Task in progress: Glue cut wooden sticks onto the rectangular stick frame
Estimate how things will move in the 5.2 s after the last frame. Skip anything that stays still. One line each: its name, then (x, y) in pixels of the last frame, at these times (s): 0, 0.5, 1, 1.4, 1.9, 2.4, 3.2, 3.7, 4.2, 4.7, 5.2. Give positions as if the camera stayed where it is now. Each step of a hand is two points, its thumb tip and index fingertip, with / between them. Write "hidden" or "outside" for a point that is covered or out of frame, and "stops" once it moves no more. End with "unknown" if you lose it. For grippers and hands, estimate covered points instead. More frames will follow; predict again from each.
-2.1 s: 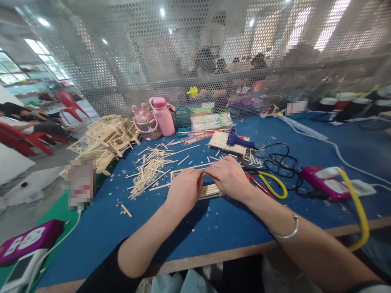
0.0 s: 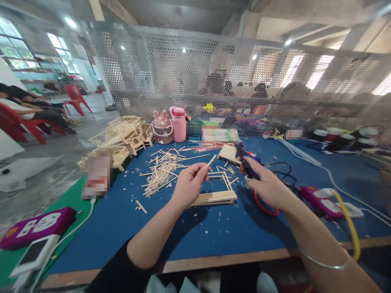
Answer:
blue-handled cutting pliers: (247, 163) (228, 180) (228, 181) (226, 182) (223, 165) (241, 177) stops
thin wooden stick: (198, 175) (203, 178) (205, 180) (204, 178) (197, 175) (192, 183) (215, 188) (211, 192) stops
left hand: (208, 167)/(211, 172) (212, 171)/(214, 178) (218, 176)/(218, 184) (214, 171)/(210, 187) (211, 164)/(210, 176) (208, 178)/(216, 172) (180, 177)/(181, 175) (188, 193)/(192, 195) (187, 195)/(192, 195) (216, 200)/(221, 188) (213, 199)/(224, 192)
right hand: (249, 181)/(237, 158) (233, 192)/(221, 174) (235, 193)/(228, 189) (235, 191)/(227, 184) (233, 172)/(229, 167) (241, 183)/(246, 175) (239, 185)/(236, 188) (233, 188)/(229, 192) (236, 197)/(228, 190) (237, 196)/(228, 188) (244, 187)/(237, 187)

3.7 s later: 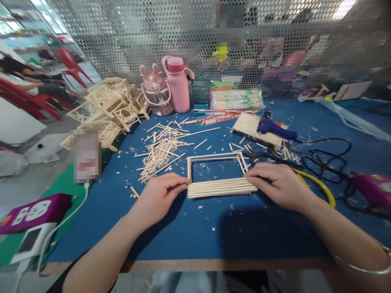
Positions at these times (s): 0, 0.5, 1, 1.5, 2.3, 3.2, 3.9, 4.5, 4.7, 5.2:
left hand: (187, 185)/(193, 185) (185, 188)/(193, 185) (225, 194)/(233, 177) (221, 192)/(237, 181) (221, 193)/(236, 182) (193, 197)/(186, 174) (189, 198)/(190, 183) (191, 194)/(190, 181) (193, 192)/(192, 179) (223, 191)/(231, 178)
right hand: (250, 178)/(244, 182) (255, 190)/(242, 178) (255, 189)/(242, 176) (267, 177)/(257, 177) (265, 171)/(256, 171) (257, 186)/(245, 179) (257, 186)/(246, 179) (258, 183)/(249, 182) (258, 183)/(249, 183) (260, 182)/(254, 181)

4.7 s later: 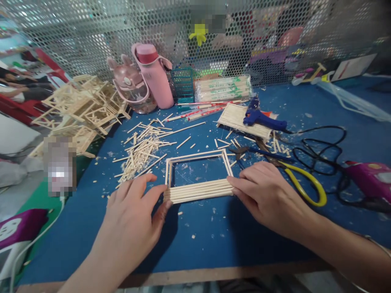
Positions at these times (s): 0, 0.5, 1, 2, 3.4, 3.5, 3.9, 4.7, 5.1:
blue hot glue gun: (261, 119) (261, 119) (261, 119) (282, 124) (270, 168) (270, 167) (271, 167) (191, 172) (190, 175)
thin wooden stick: (199, 184) (201, 181) (198, 182) hidden (165, 160) (165, 160) (165, 160) (138, 149) (142, 152)
left hand: (168, 202)/(169, 187) (202, 199)/(211, 183) (202, 197)/(210, 184) (198, 190)/(207, 184) (169, 171)/(174, 160) (169, 171)/(174, 161) (168, 171)/(173, 161) (133, 157)/(141, 161) (137, 158)/(145, 165)
right hand: (239, 188)/(231, 187) (240, 186)/(235, 185) (274, 140)/(269, 128) (286, 135)/(276, 143) (283, 184)/(282, 186) (283, 184)/(282, 185) (284, 182)/(282, 182) (182, 193)/(194, 189) (182, 193)/(194, 193)

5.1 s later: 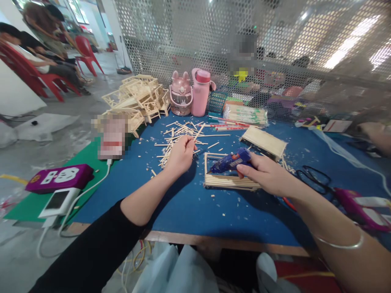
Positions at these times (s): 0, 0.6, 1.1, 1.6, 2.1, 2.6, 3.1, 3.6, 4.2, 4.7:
blue hot glue gun: (232, 161) (233, 161) (267, 143) (268, 137) (274, 136) stops
thin wooden stick: (195, 138) (196, 140) (199, 141) (229, 158) (235, 171) (235, 171) (232, 174) (229, 175) (230, 176) (233, 171)
left hand: (194, 141)/(196, 148) (194, 142)/(197, 149) (197, 143)/(200, 149) (225, 160)/(226, 160) (241, 170)/(242, 177) (240, 171)/(240, 176) (200, 141)/(201, 137) (207, 154)/(210, 151) (208, 155)/(209, 153) (248, 182)/(251, 166)
right hand: (238, 166)/(238, 172) (238, 165)/(234, 164) (272, 149)/(268, 152) (274, 143)/(273, 132) (276, 149)/(275, 137) (276, 150)/(274, 138) (245, 179)/(238, 166) (235, 187)/(221, 176) (234, 187)/(221, 176) (281, 153)/(294, 134)

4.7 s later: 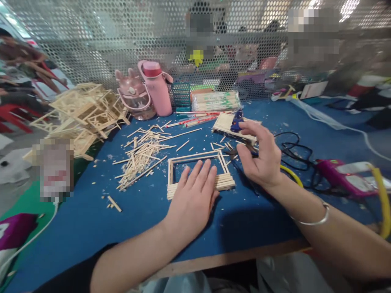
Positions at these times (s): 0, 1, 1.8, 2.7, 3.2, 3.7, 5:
thin wooden stick: (184, 133) (184, 133) (179, 135) (251, 135) (233, 151) (247, 145) (203, 179)
left hand: (214, 190)/(216, 170) (211, 190)/(218, 176) (163, 142)/(158, 137) (210, 176)/(210, 182) (203, 191)/(208, 192) (170, 165)/(176, 161) (163, 176)/(165, 177)
right hand: (241, 148)/(247, 124) (256, 129)/(257, 118) (242, 136)/(245, 144) (243, 150)/(230, 159) (229, 157)/(224, 160) (243, 152)/(235, 151) (221, 176)/(208, 179)

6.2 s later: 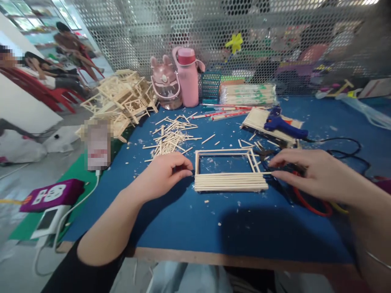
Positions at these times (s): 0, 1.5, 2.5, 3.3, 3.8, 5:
thin wooden stick: (232, 173) (234, 172) (235, 173) (235, 173) (240, 172) (247, 165)
left hand: (192, 171)/(192, 171) (233, 190)/(245, 176) (199, 197)/(191, 166) (204, 206)/(190, 179) (242, 174)/(245, 169) (260, 174)/(259, 170)
right hand: (275, 174)/(270, 168) (269, 172)/(265, 177) (281, 187)/(277, 164) (260, 202)/(265, 176) (276, 178)/(264, 173) (269, 173)/(256, 169)

